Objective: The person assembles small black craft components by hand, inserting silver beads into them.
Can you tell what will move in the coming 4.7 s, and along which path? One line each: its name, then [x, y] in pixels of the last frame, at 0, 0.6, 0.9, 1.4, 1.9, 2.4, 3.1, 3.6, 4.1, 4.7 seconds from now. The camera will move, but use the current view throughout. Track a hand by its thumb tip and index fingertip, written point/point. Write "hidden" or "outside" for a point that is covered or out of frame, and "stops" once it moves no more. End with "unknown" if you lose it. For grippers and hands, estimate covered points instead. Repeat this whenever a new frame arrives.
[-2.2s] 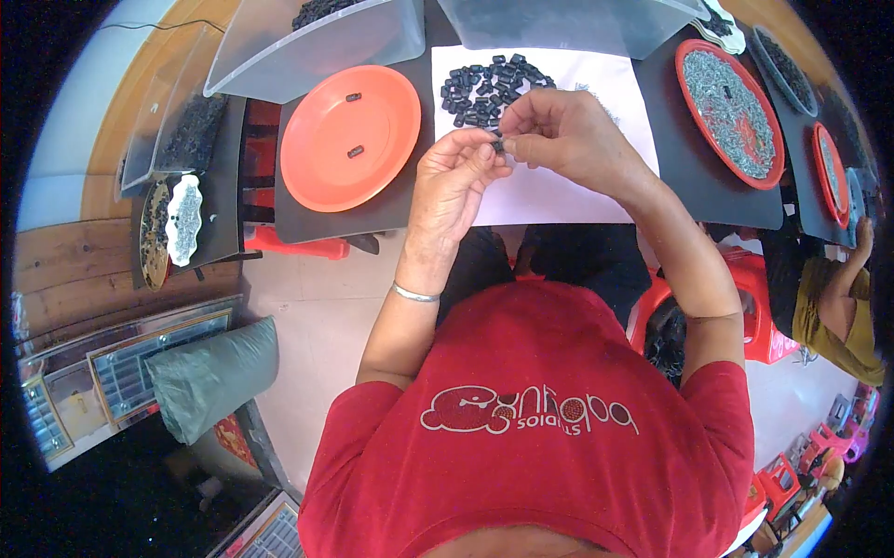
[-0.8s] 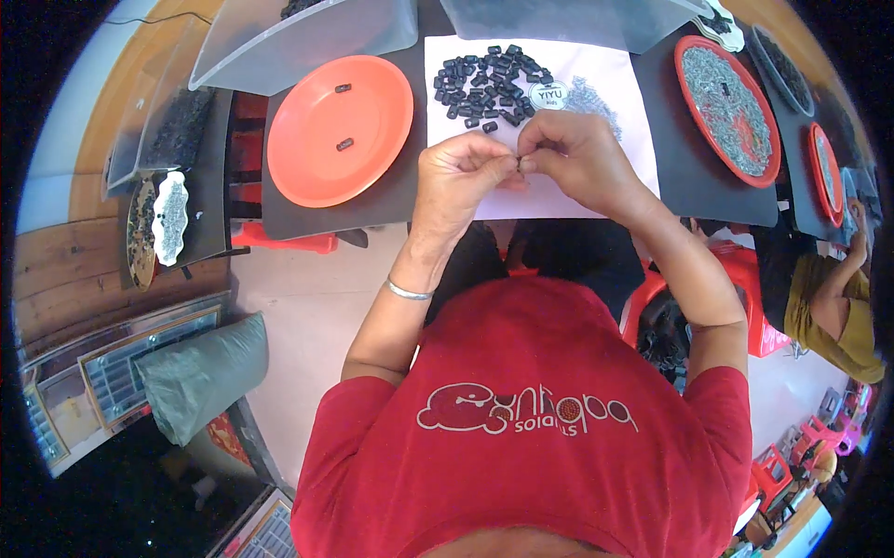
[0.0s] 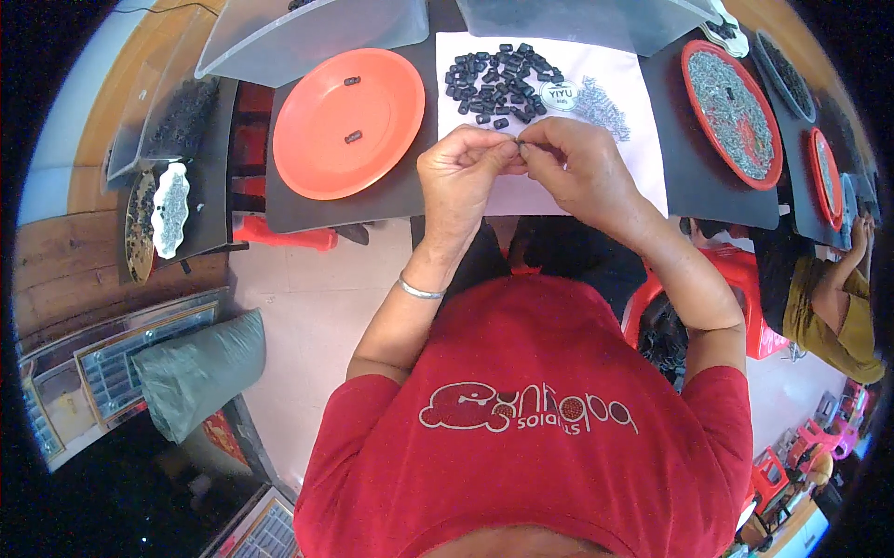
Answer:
small black plastic clasp: [518, 144] [507, 155] [501, 162] [491, 172] [324, 128] stops
small black plastic clasp: hidden hidden [487, 136] [487, 136] [487, 136] [487, 139] [533, 158] [524, 150] [534, 174] [516, 157]
left hand: [511, 146]/[508, 141] [517, 157]/[515, 155] [523, 177]/[519, 174] [490, 176]/[491, 164] [462, 136]/[467, 124] [487, 148]/[490, 136] [521, 156]/[527, 144] [520, 153]/[519, 124] [530, 181]/[530, 149] [525, 180]/[526, 152]
right hand: [530, 152]/[529, 148] [531, 169]/[536, 168] [531, 187]/[538, 179] [538, 209]/[544, 204] [587, 226]/[589, 219] [574, 127]/[584, 122] [557, 159]/[557, 158] [545, 163]/[544, 161] [549, 174]/[549, 170] [542, 174]/[547, 168]

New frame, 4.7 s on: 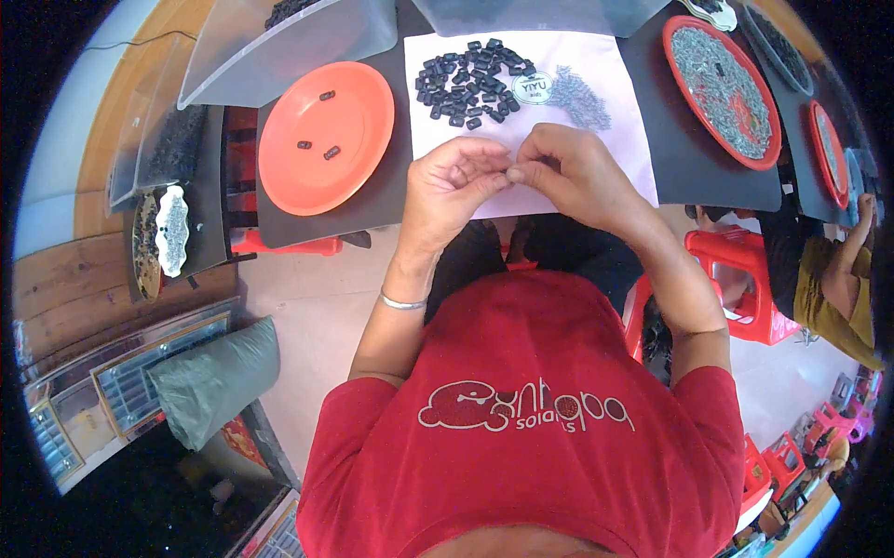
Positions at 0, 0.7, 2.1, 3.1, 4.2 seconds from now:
small black plastic clasp: [491, 157] [465, 138] [475, 137] [483, 145] [395, 136]
left hand: [503, 179]/[502, 150] [462, 149]/[466, 131] [460, 143]/[465, 130] [474, 147]/[476, 140] [397, 145]/[389, 132]
right hand: [519, 171]/[525, 165] [485, 102]/[486, 95] [492, 136]/[486, 132] [495, 145]/[494, 142] [536, 212]/[545, 203]

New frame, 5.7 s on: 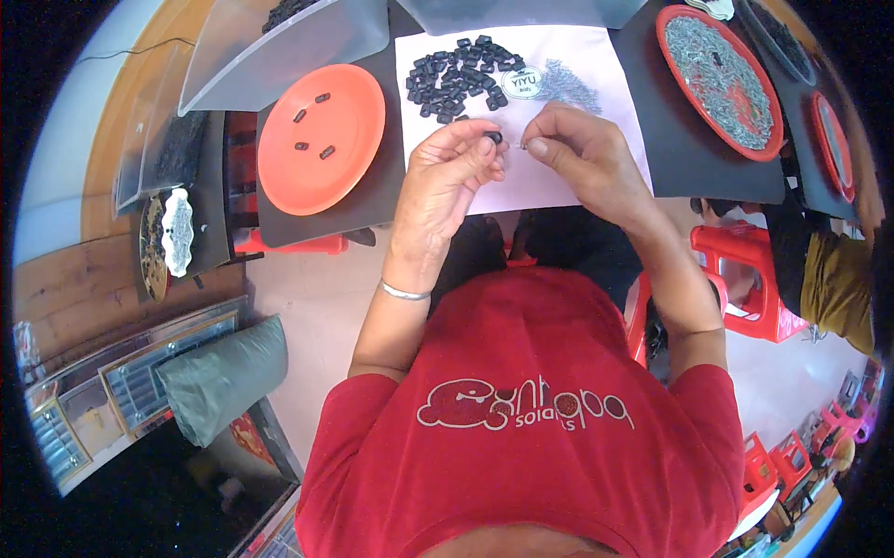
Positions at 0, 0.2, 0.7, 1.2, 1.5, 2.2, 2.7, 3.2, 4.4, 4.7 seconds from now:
small black plastic clasp: [492, 137] [494, 142] [514, 161] [489, 154] [496, 157] [483, 145] [475, 142] [473, 140] [488, 145] [501, 158]
left hand: [484, 144]/[490, 125] [486, 151]/[493, 131] [511, 163]/[514, 150] [488, 161]/[492, 148] [495, 163]/[498, 151] [478, 152]/[485, 138] [466, 146]/[476, 129] [463, 145]/[466, 132] [481, 150]/[481, 139] [495, 163]/[492, 150]
right hand: [535, 146]/[536, 146] [522, 145]/[520, 142] [528, 158]/[535, 153] [547, 68]/[540, 63] [536, 55]/[533, 47] [516, 50]/[515, 41] [505, 141]/[488, 130] [497, 134]/[494, 121] [506, 146]/[504, 133] [512, 160]/[506, 147]

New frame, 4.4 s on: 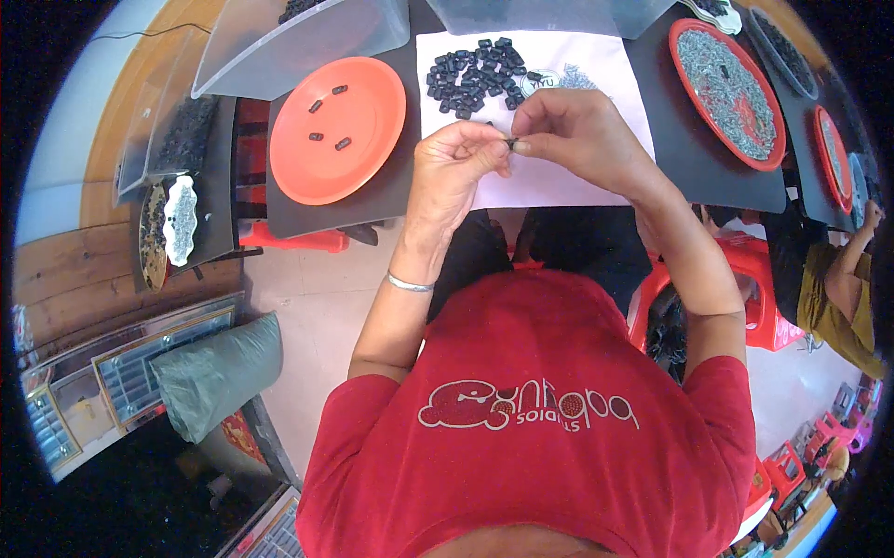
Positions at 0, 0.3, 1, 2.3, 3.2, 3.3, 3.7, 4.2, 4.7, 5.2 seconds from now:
small black plastic clasp: [510, 144] [521, 157] [379, 127] [301, 143] stops
small black plastic clasp: [487, 124] [487, 124] [487, 124] [522, 133] [514, 132] [514, 132] [524, 137] [522, 135] [508, 133] [508, 132]
left hand: [501, 148]/[501, 138] [513, 162]/[511, 149] [384, 135]/[369, 120] [511, 136]/[524, 119] [499, 137]/[507, 117] [498, 138]/[506, 117] [515, 142]/[520, 124] [509, 139]/[506, 126] [509, 139]/[500, 123] [513, 136]/[507, 123]
right hand: [526, 146]/[523, 133] [530, 160]/[525, 147] [557, 168]/[554, 157] [583, 136]/[580, 129] [537, 138]/[531, 137] [537, 140]/[533, 137] [542, 139]/[546, 133] [536, 144]/[539, 133] [531, 141]/[534, 135] [532, 136]/[532, 130]

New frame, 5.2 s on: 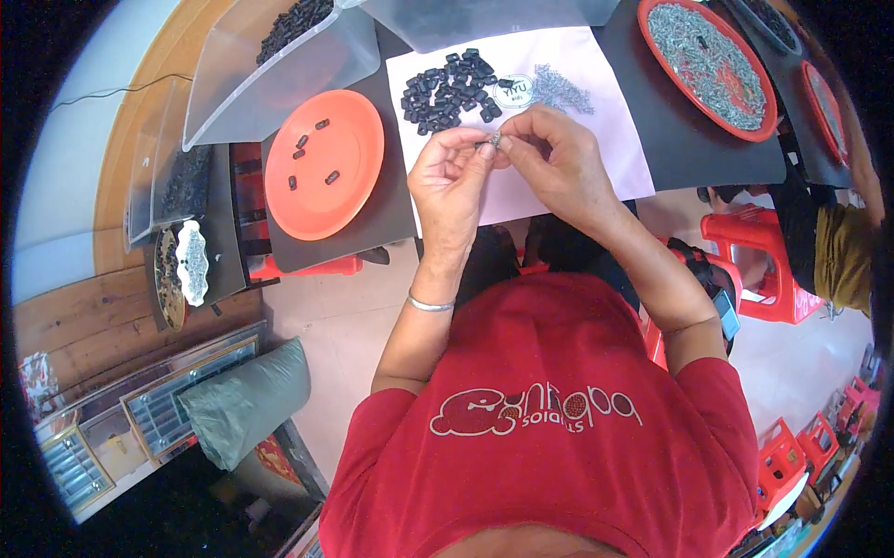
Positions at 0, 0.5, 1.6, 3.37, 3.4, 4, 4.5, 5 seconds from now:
small black plastic clasp: [483, 145] hidden hidden [493, 144] [492, 143] [501, 161] [507, 175] [506, 185]
left hand: [490, 147]/[482, 136] [494, 142]/[493, 128] [503, 142]/[509, 146] [486, 146]/[483, 133] [487, 147]/[485, 134] [512, 171]/[511, 146] [507, 180]/[508, 149] [507, 196]/[514, 176]
right hand: [508, 145]/[509, 138] [541, 127]/[539, 120] [523, 147]/[527, 137] [512, 147]/[510, 139] [513, 147]/[510, 140] [539, 177]/[529, 166] [519, 93]/[499, 84] [474, 107]/[463, 103]

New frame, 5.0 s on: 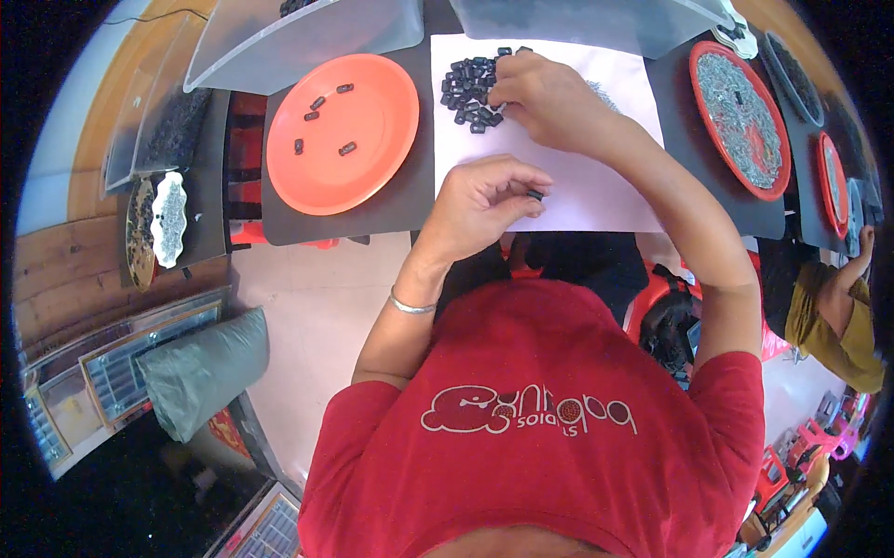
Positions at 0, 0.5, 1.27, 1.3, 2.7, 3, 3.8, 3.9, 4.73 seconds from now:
small black plastic clasp: [535, 194] [504, 160] [503, 148] [504, 149] [514, 153] hidden hidden hidden hidden
small black plastic clasp half: hidden [499, 118] [533, 143] [534, 144] hidden hidden hidden hidden hidden
left hand: [533, 205]/[545, 187] [501, 169]/[504, 152] [492, 154]/[496, 138] [493, 155]/[497, 139] [504, 158]/[506, 145] [498, 154]/[499, 146] [503, 152]/[505, 147] [504, 151]/[504, 148] [511, 158]/[511, 154]
right hand: [514, 106]/[503, 99] [512, 121]/[511, 116] [540, 149]/[533, 130] [540, 149]/[534, 129] [530, 159]/[526, 149] [521, 168]/[529, 157] [525, 163]/[523, 155] stops

